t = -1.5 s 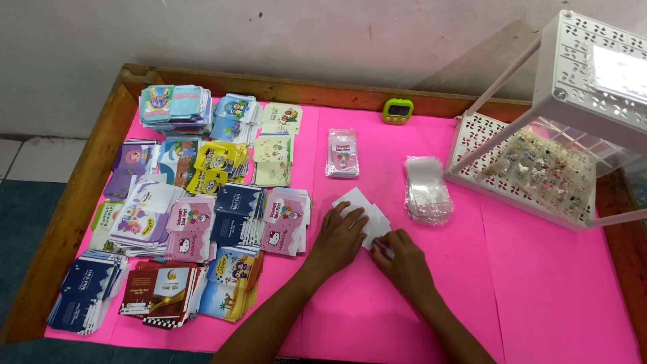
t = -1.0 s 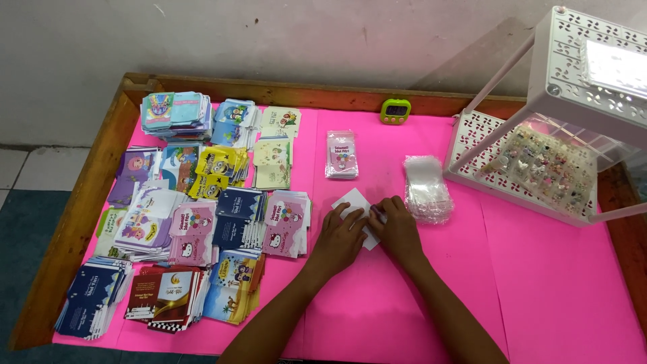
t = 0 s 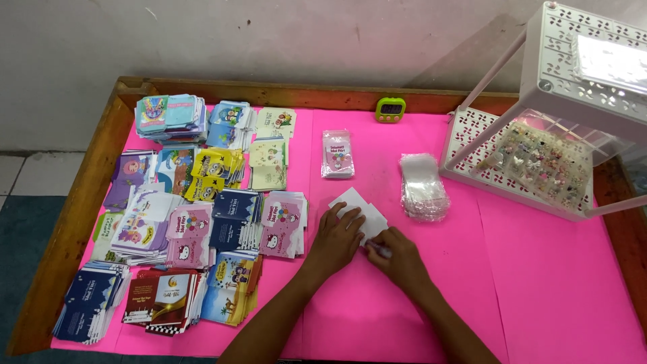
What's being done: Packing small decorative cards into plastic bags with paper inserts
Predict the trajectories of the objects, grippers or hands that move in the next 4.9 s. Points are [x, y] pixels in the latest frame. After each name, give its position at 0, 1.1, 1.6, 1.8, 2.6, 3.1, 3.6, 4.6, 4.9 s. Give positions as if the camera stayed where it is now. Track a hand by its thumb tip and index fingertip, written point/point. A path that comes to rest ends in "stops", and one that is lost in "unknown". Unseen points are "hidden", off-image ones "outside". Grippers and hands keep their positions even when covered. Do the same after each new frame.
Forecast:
pink Hello Kitty paper envelope with white back: [359, 215] [358, 216] [357, 216] [359, 217] [359, 219] [365, 227] [366, 226] [365, 220] [365, 220]
small glue stick: [379, 249] [379, 215] [382, 217] [391, 240] [391, 237] [387, 174] [391, 160] stops
left hand: [361, 233]/[363, 219] [362, 232]/[365, 221] [362, 233]/[364, 221] [361, 233]/[364, 221] [360, 233]/[366, 225] [358, 241]/[368, 233] [369, 255]/[371, 234] [363, 236]/[368, 232] [362, 239]/[367, 236]
right hand: [368, 247]/[375, 244] [370, 215]/[377, 212] [371, 217]/[378, 213] [382, 239]/[389, 236] [379, 237]/[388, 231] [375, 170]/[380, 162] [383, 163]/[394, 152] [380, 241]/[384, 239] [380, 240]/[385, 238]

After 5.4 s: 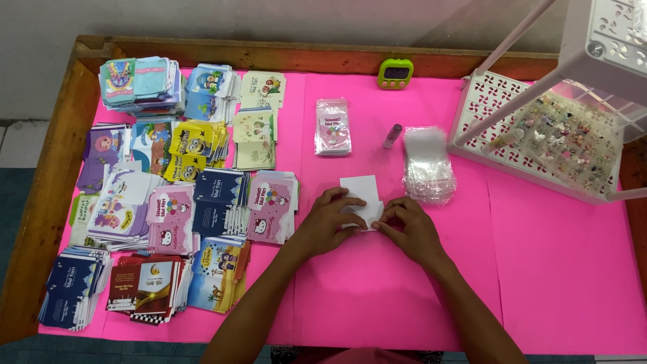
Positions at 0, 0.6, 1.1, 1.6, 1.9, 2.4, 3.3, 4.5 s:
left hand: [357, 229]/[362, 227] [358, 230]/[363, 227] [357, 230]/[363, 228] [351, 232]/[364, 228] [342, 232]/[362, 230] stops
right hand: [377, 225]/[382, 223] [376, 228]/[382, 219] [376, 229]/[381, 220] [380, 229]/[385, 223] [385, 226]/[383, 216] [354, 239]/[364, 252] [385, 233]/[393, 243] [385, 234]/[394, 242]

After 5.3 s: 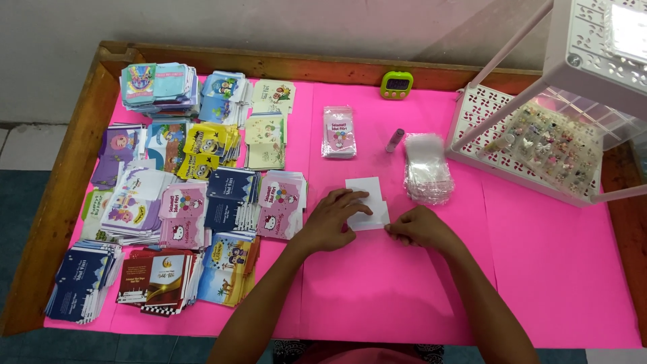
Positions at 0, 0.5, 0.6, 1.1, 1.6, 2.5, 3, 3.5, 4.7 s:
pink Hello Kitty paper envelope with white back: [366, 204] [364, 213] [361, 221] [361, 222] [358, 222] stops
left hand: [348, 231]/[368, 215] [369, 236]/[367, 218] [367, 234]/[365, 220] [369, 220]/[373, 207] [367, 218]/[371, 212] [362, 219]/[368, 210] [363, 220]/[367, 211] [365, 223]/[369, 211] [361, 219]/[365, 215]
right hand: [387, 230]/[395, 239] [379, 223]/[391, 205] [378, 222]/[387, 200] [377, 224]/[380, 208] [380, 228]/[381, 213] [386, 228]/[381, 209] [389, 223]/[387, 205] [399, 217]/[384, 211] [367, 207]/[375, 216]

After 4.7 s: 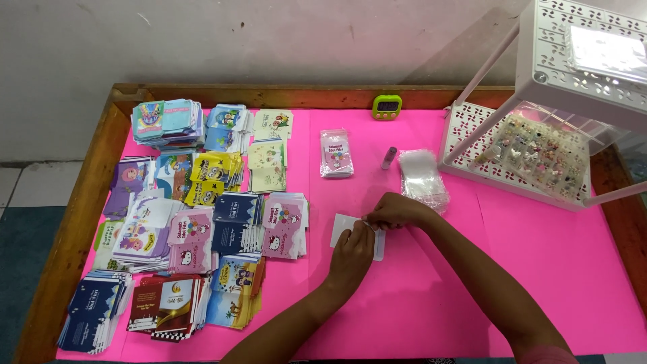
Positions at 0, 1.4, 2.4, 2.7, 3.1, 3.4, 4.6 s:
pink Hello Kitty paper envelope with white back: [358, 237] [368, 247] [368, 261] [370, 263] [373, 262] [372, 263] [380, 214]
left hand: [364, 233]/[367, 229] [363, 230]/[362, 225] [370, 243]/[368, 241] [369, 242]/[368, 240] [370, 246]/[370, 243] [371, 248]/[369, 244] [363, 226]/[360, 209]
right hand: [368, 221]/[377, 229] [378, 237]/[385, 229] [385, 223]/[383, 238] [378, 237]/[378, 237] [385, 228]/[384, 235] [386, 227]/[386, 237] [387, 225]/[393, 230]

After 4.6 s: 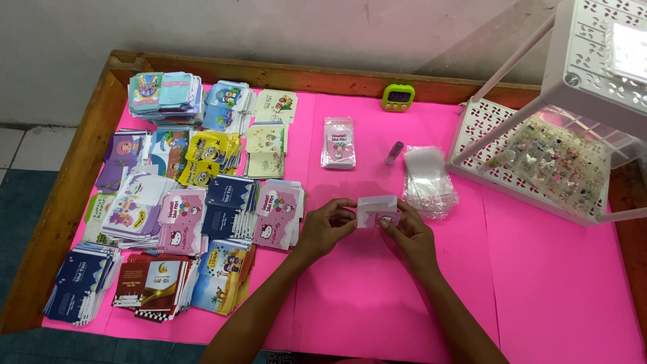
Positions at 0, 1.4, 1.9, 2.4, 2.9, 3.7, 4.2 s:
left hand: [357, 224]/[356, 205] [363, 224]/[361, 216] [361, 222]/[361, 218] [359, 221]/[360, 216] [359, 220]/[361, 217] [362, 223]/[363, 220] [359, 226]/[360, 224]
right hand: [383, 224]/[389, 229] [384, 219]/[395, 211] stops

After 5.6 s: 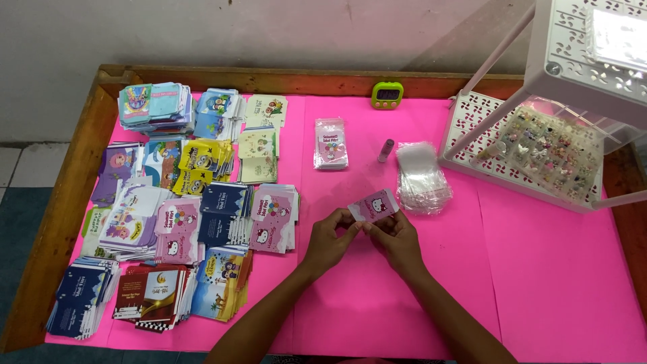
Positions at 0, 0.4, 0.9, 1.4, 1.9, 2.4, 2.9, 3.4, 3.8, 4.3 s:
pink Hello Kitty paper envelope with white back: [373, 207] [371, 206] [374, 205] [372, 207] [375, 220] [377, 227] [369, 236] [359, 241] [343, 211] [364, 231]
left hand: [360, 223]/[359, 222] [361, 223]/[360, 222] [362, 222]/[360, 221] [360, 223]/[355, 221] [362, 226]/[362, 224] [368, 232]/[363, 229] [365, 227]/[362, 221] [351, 220]/[354, 221] [340, 206]/[337, 209] [351, 215]/[348, 202]
right hand: [362, 228]/[373, 209] [374, 220]/[389, 203] [383, 215]/[402, 196] [391, 210]/[408, 194] [380, 214]/[380, 211] [388, 213]/[380, 213] [375, 223]/[368, 224] [370, 230]/[364, 234] [376, 221]/[368, 227] [367, 220]/[360, 224]

